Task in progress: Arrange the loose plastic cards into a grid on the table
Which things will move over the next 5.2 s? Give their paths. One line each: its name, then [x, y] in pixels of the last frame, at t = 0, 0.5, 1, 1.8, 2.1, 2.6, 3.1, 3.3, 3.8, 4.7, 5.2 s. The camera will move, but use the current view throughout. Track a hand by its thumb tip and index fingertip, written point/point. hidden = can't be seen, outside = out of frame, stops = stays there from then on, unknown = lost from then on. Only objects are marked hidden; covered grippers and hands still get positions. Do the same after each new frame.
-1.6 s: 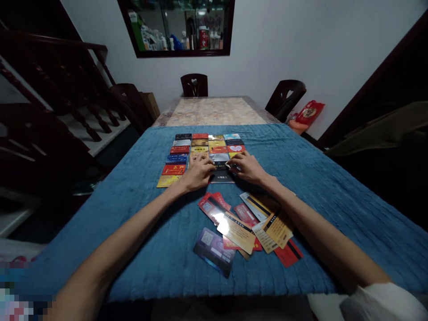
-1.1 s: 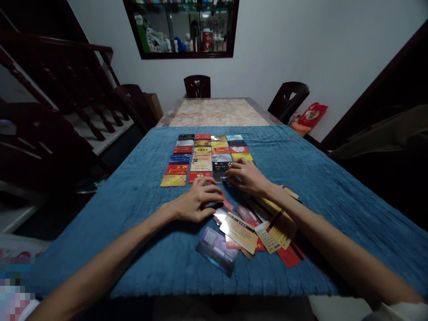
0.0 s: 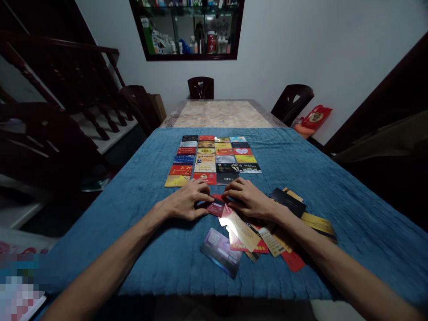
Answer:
dark red patterned card: [217, 209] [217, 206] [219, 204] [219, 192] [217, 190] [218, 190] [218, 189] [219, 190] [218, 188] [220, 191] [220, 192]
left hand: [209, 212]/[216, 205] [213, 210]/[214, 203] [214, 208]/[213, 205] [206, 197]/[215, 197] [206, 196]/[215, 189] [206, 195]/[216, 184] [206, 195]/[215, 185] [206, 195]/[214, 188] [207, 196]/[214, 193] [216, 192]/[217, 190] [208, 193]/[213, 188]
right hand: [227, 204]/[221, 200] [222, 211]/[216, 200] [224, 206]/[218, 201] [230, 192]/[225, 192] [231, 191]/[224, 187] [231, 193]/[224, 184] [231, 194]/[224, 183] [231, 195]/[226, 188] [233, 187]/[231, 188] [224, 189]/[219, 188] [233, 193]/[223, 185]

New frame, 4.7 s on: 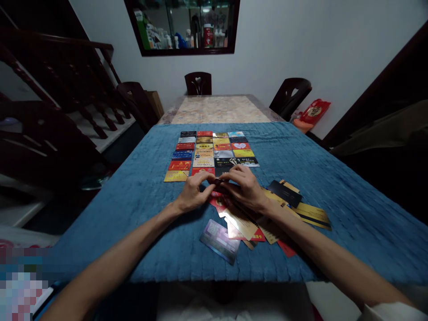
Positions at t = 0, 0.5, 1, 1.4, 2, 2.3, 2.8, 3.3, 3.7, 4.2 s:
dark red patterned card: [217, 183] [218, 185] [218, 182] [220, 179] [238, 172] [246, 170] [253, 170] stops
left hand: [214, 185]/[216, 184] [207, 187]/[211, 182] [207, 185]/[211, 179] [208, 183]/[213, 173] [224, 180]/[229, 165] [235, 178]/[238, 167] [244, 177]/[246, 170] stops
right hand: [222, 182]/[217, 181] [231, 186]/[222, 178] [228, 188]/[221, 174] [231, 182]/[224, 171] [245, 180]/[238, 163] [253, 177]/[248, 164] [260, 177]/[257, 169] stops

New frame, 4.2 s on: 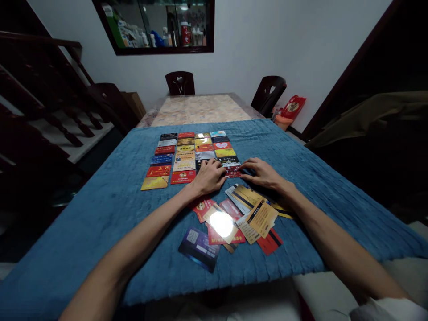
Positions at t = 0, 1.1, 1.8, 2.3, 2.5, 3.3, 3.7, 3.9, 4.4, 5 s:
black card with round emblem: [265, 190] [265, 190] [262, 187] [260, 184] [259, 182] [250, 184] [246, 180] [246, 181] [245, 177] [245, 174]
left hand: [226, 177]/[225, 174] [252, 192]/[262, 188] [251, 191]/[253, 187] [255, 190]/[251, 186] [253, 190]/[247, 185] [240, 182]/[237, 188] [237, 175]/[237, 181] [234, 178]/[239, 178] [231, 180]/[241, 169] [234, 181]/[237, 166]
right hand: [239, 175]/[237, 171] [266, 178]/[257, 180] [264, 180]/[255, 180] [262, 181]/[257, 181] [259, 184]/[253, 182] [258, 189]/[245, 186] [255, 186]/[248, 186] [253, 187]/[249, 187] [251, 181]/[246, 180] [248, 177]/[245, 175]

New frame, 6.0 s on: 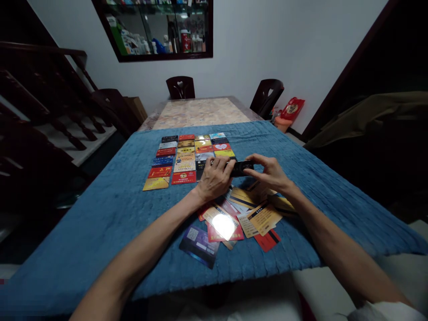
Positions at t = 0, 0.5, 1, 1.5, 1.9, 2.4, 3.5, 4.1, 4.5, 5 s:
black card with round emblem: [241, 169] [239, 168] [237, 167] [237, 166] [238, 165] [248, 163] [259, 164] stops
left hand: [233, 175]/[235, 161] [230, 176]/[233, 161] [228, 176]/[232, 160] [229, 175]/[232, 159] [230, 174]/[232, 159] [243, 172]/[241, 163] [251, 174]/[247, 168] [250, 173]/[248, 170] [244, 188]/[248, 183] [235, 201]/[238, 198]
right hand: [244, 170]/[243, 166] [243, 173]/[238, 162] [241, 174]/[233, 157] [243, 172]/[234, 155] [243, 171]/[236, 155] [254, 169]/[248, 157] [260, 172]/[254, 165] [259, 172]/[253, 165] [259, 168]/[256, 167] [248, 185]/[247, 185]

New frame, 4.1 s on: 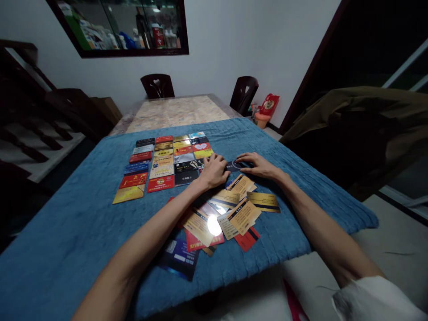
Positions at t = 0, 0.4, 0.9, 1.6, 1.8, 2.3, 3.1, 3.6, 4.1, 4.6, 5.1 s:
gold card with black stripe: [226, 199] [226, 199] [226, 199] [222, 196] [222, 195] [218, 187] [216, 185] [213, 182] [209, 179] [200, 172] [176, 158]
left hand: [229, 172]/[228, 169] [224, 189]/[228, 184] [216, 203]/[219, 200] [218, 202]/[215, 204] [217, 198]/[213, 202] [205, 186]/[214, 187] [202, 185]/[211, 184] [200, 180]/[208, 179] [199, 179]/[207, 176] [195, 181]/[199, 164] [170, 169]/[174, 154]
right hand: [239, 170]/[233, 164] [238, 167]/[235, 166] [228, 186]/[227, 186] [223, 202]/[223, 197] [224, 203]/[223, 197] [228, 189]/[225, 192] [228, 187]/[215, 180] [221, 186]/[214, 173] [219, 183]/[210, 170] [211, 179]/[204, 164] [188, 166]/[183, 153]

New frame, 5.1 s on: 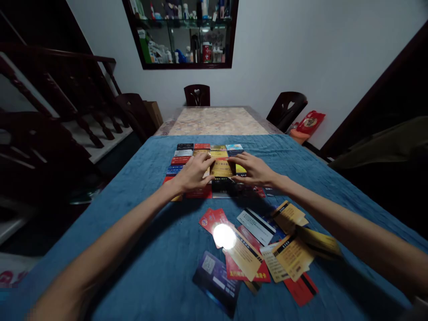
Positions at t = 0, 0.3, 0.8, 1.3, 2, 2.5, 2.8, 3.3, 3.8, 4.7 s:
gold card with black stripe: [223, 168] [211, 157] [204, 149] [202, 150] [202, 151] stops
pale blue card with black stripe: [256, 226] [256, 226] [256, 226] [256, 226] [256, 226] [256, 226] [256, 226] [256, 226] [256, 226] [250, 218]
left hand: [212, 177]/[218, 163] [203, 165]/[206, 154] [197, 155]/[199, 149] [196, 156]/[198, 153] [197, 156]/[198, 156] [196, 156]/[198, 156] [199, 158]/[202, 158] [212, 172]/[216, 173] [242, 218]/[252, 218] [243, 222]/[242, 218]
right hand: [230, 178]/[225, 163] [219, 166]/[215, 155] [211, 155]/[210, 150] [210, 155]/[209, 152] [211, 156]/[209, 156] [212, 155]/[210, 155] [217, 158]/[214, 156] [232, 167]/[229, 169] [251, 195]/[248, 197] [255, 225]/[251, 217]

